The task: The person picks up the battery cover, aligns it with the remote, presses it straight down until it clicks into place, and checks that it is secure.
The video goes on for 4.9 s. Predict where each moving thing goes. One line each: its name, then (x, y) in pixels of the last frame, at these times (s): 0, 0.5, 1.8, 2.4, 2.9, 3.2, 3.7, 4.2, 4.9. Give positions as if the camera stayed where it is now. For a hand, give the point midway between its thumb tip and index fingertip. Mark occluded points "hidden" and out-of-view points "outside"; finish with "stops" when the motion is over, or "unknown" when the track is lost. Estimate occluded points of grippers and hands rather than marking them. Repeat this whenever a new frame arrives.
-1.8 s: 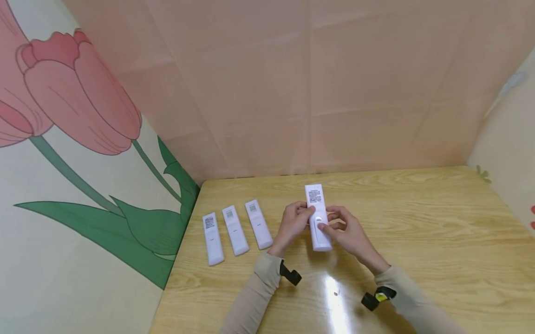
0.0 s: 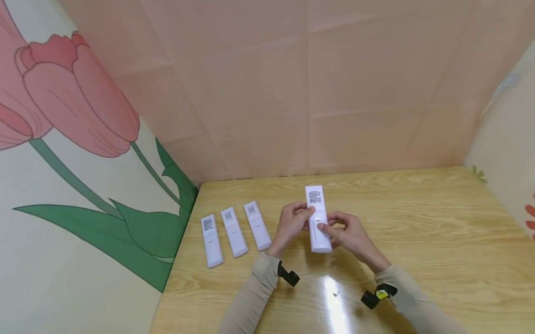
white remote control with QR code: (318, 219) (318, 219) (313, 219) (303, 215) (296, 213) (295, 212) (290, 211) (286, 211) (281, 214)
left hand: (324, 208) (324, 208) (318, 207) (309, 205) (300, 202) (299, 204) (295, 204) (290, 205) (285, 208)
right hand: (331, 223) (331, 224) (327, 224) (322, 229) (316, 227) (314, 226) (309, 225) (305, 225) (299, 226)

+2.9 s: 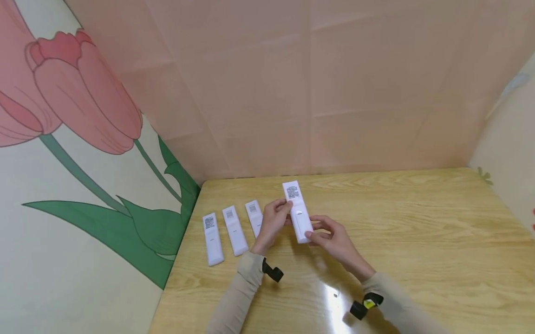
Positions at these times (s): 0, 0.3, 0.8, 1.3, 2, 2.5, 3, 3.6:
white remote control with QR code: (298, 212) (296, 211) (292, 211) (287, 210) (282, 213) (280, 215) stops
left hand: (302, 202) (300, 204) (296, 204) (291, 205) (287, 207) (285, 210) stops
right hand: (318, 227) (316, 226) (311, 225) (306, 225) (301, 226) (297, 227) stops

